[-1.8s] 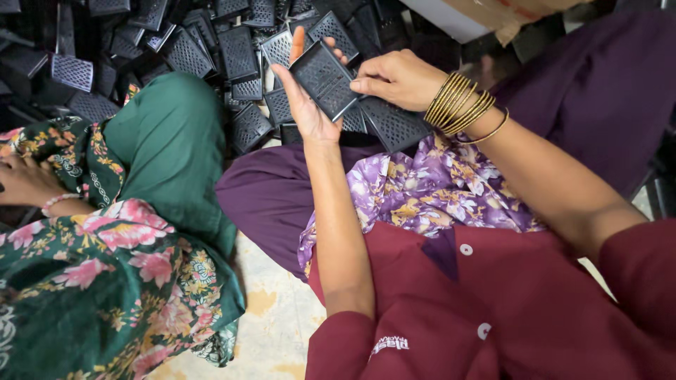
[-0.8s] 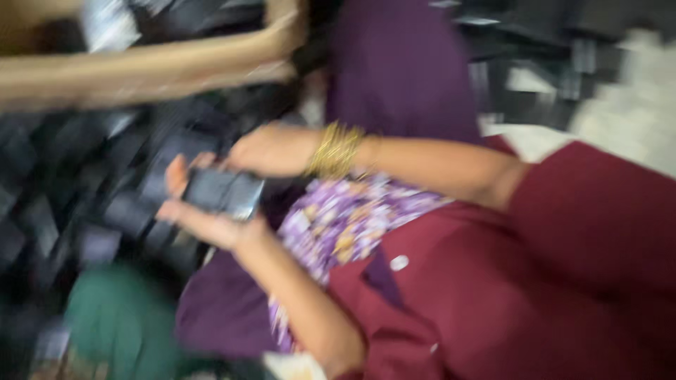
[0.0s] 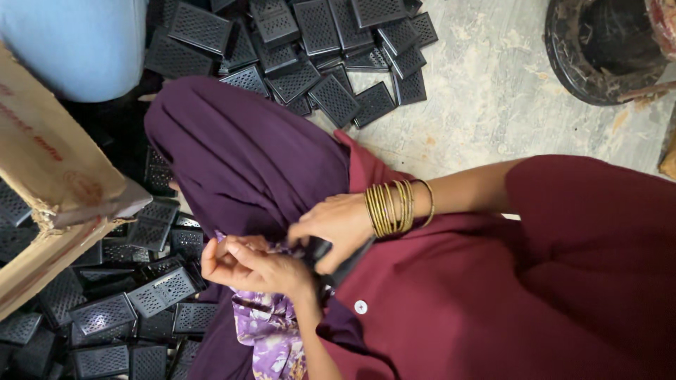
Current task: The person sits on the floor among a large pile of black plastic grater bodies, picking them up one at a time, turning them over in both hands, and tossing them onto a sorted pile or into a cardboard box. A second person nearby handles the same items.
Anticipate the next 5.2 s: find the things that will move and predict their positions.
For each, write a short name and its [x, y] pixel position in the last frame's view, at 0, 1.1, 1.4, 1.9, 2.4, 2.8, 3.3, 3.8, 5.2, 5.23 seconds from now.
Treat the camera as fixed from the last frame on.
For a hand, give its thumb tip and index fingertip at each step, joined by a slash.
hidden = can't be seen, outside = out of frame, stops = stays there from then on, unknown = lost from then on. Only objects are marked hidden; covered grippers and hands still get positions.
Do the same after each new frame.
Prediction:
black plastic grater half: hidden hidden hidden hidden hidden hidden [153, 261] [141, 288] [128, 348] [129, 350]
left hand: [226, 241]/[215, 241] [133, 356]/[113, 374] [125, 374]/outside outside outside [124, 337]/[114, 338] [123, 319]/[112, 321] [120, 325]/[110, 327] outside/[83, 360] outside/[82, 362]
right hand: [327, 279]/[296, 246] [146, 347]/[124, 345] [139, 366]/[123, 359] [328, 70]/[307, 58] [124, 285]/[96, 281] [189, 241]/[123, 234] [179, 258]/[134, 255] [181, 262]/[145, 275] [151, 268]/[108, 253] [148, 271]/[104, 257]

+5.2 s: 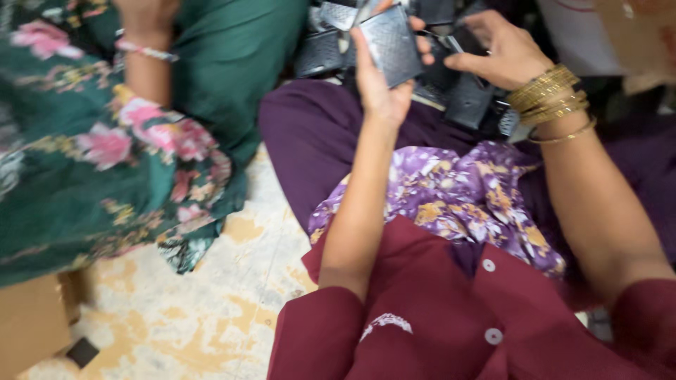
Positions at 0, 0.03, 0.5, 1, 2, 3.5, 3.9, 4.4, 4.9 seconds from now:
black plastic grater half: [389, 46] [389, 47] [349, 61] [371, 70] hidden hidden hidden hidden hidden
black plastic grater half: [467, 40] [469, 40] [459, 30] [447, 39] [448, 52] [424, 56] [419, 51] [422, 61] [396, 82]
black plastic grater half: hidden hidden hidden hidden hidden [406, 51] [404, 60] [409, 63] [392, 89]
left hand: [352, 31]/[390, 2] [351, 31]/[389, 2] [311, 52]/[330, 27] [355, 37]/[333, 25] [422, 88]/[413, 54] [381, 44]/[397, 16] [371, 40]/[394, 7] [380, 39]/[397, 6] [328, 43]/[357, 72]
right hand: [453, 67]/[472, 20] [453, 65]/[472, 17] [456, 48]/[468, 26] [439, 58]/[461, 19] [442, 48]/[460, 16] [412, 71]/[433, 28] [410, 87]/[433, 20] [405, 96]/[425, 24] [407, 108]/[410, 73]

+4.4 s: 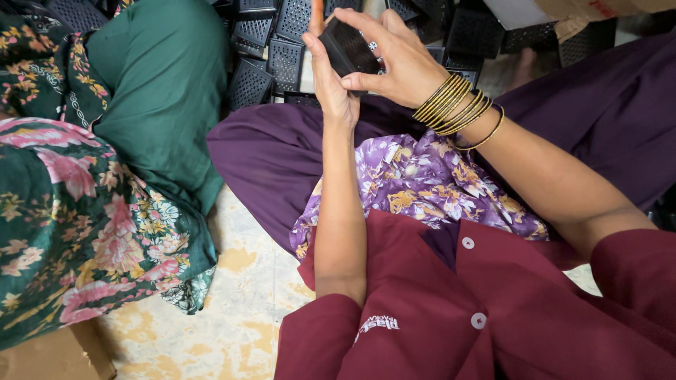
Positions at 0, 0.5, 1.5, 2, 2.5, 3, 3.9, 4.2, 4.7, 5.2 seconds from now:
black plastic grater half: [354, 49] [334, 78] hidden hidden hidden hidden hidden hidden hidden hidden
black plastic grater half: [342, 55] [332, 86] hidden hidden hidden hidden hidden hidden hidden hidden
black plastic grater half: hidden [332, 55] [332, 55] [308, 48] [313, 44] [314, 46] [299, 35] [298, 56] stops
black plastic grater half: hidden hidden hidden hidden [359, 48] [374, 19] [404, 63] [475, 22] [452, 23] [386, 38]
black plastic grater half: hidden hidden hidden hidden hidden hidden hidden [401, 67] [367, 42] [371, 45]
left hand: [304, 40]/[315, 0] [256, 59]/[296, 77] [260, 50]/[280, 36] [258, 51]/[283, 3] [263, 43]/[285, 0] [267, 45]/outside [309, 27]/[257, 14] [449, 83]/[422, 35] [329, 35]/[359, 5] [344, 28]/outside
right hand: [349, 89]/[344, 12] [352, 101]/[341, 68] [411, 8]/outside [341, 74]/[334, 50] [351, 65]/[360, 27] [383, 54]/outside [414, 94]/[411, 46] [494, 55]/[479, 18] [452, 44]/[458, 32] [382, 78]/[391, 6]

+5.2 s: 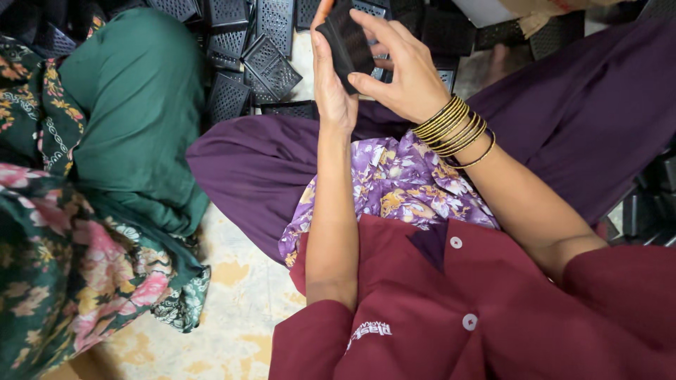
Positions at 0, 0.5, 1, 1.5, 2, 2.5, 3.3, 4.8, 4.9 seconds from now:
black plastic grater half: [355, 44] [353, 47] [346, 70] [327, 76] hidden hidden hidden hidden hidden
black plastic grater half: [340, 53] [341, 56] [344, 79] [327, 91] hidden hidden hidden hidden hidden
black plastic grater half: hidden hidden hidden hidden hidden hidden [324, 39] [304, 66] [313, 64]
left hand: [313, 38]/[326, 1] [313, 37]/outside [279, 52]/[313, 57] [250, 62]/[284, 69] outside outside [282, 42]/outside [264, 45]/[296, 20] [275, 42]/[305, 17]
right hand: [354, 84]/[355, 14] [357, 88]/[355, 16] [359, 93]/[354, 63] [356, 94]/[356, 66] [406, 89]/[406, 64] [393, 64]/[413, 4] [396, 5]/outside [334, 68]/[338, 11] [325, 71]/[329, 5]

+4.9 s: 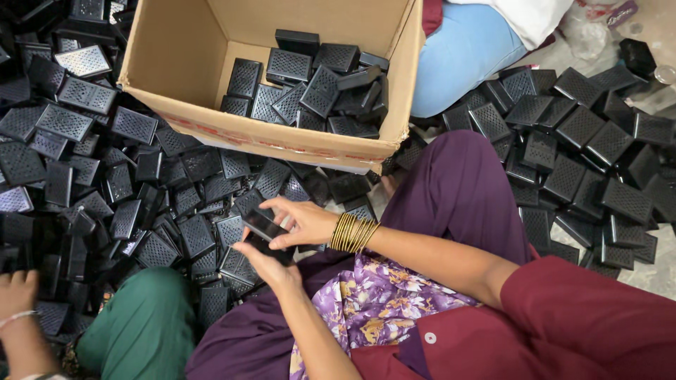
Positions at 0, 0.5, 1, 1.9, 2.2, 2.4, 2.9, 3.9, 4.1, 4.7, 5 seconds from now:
black plastic grater half: [267, 228] [277, 240] [273, 239] [275, 246] [274, 244] [275, 244] [273, 242] [272, 240] [272, 235] stops
left hand: [234, 247]/[252, 219] [239, 243]/[254, 223] [236, 245]/[250, 224] [239, 247]/[248, 228] [237, 248]/[245, 227] [238, 250]/[245, 229] [233, 249]/[247, 227] [238, 246]/[241, 224] [240, 245]/[241, 222] [243, 242]/[251, 218] [245, 237]/[252, 216]
right hand: [277, 248]/[264, 206] [284, 263]/[260, 222] [280, 263]/[257, 219] [283, 271]/[257, 230] [283, 271]/[257, 231] [284, 269]/[255, 228] [282, 264]/[255, 223] [284, 263]/[255, 225] [285, 259]/[256, 220] stops

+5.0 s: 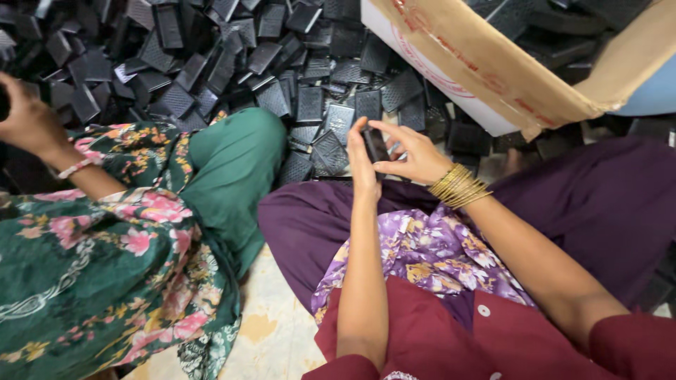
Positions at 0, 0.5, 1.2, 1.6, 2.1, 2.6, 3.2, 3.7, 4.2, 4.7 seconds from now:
black plastic grater half: [371, 149] [363, 157] [364, 152] [362, 155] [361, 151] [370, 149] [371, 147] [372, 152] [370, 167] [365, 173]
black plastic grater half: [378, 145] [370, 154] [372, 149] [370, 153] [370, 149] [379, 144] [381, 141] [379, 148] [373, 161] [365, 168]
left hand: [351, 133]/[363, 119] [341, 136]/[355, 127] [341, 137]/[357, 127] [341, 138]/[358, 125] [338, 137]/[358, 122] [348, 135]/[366, 116] [351, 133]/[369, 115] [353, 137]/[370, 118] [328, 142]/[360, 151] [313, 158]/[337, 171]
right hand: [378, 169]/[372, 122] [368, 178]/[366, 130] [368, 171]/[368, 123] [365, 178]/[364, 131] [367, 173]/[368, 125] [379, 170]/[377, 121] [380, 167]/[382, 115] [378, 175]/[377, 125] [384, 180]/[368, 135] [378, 183]/[381, 166]

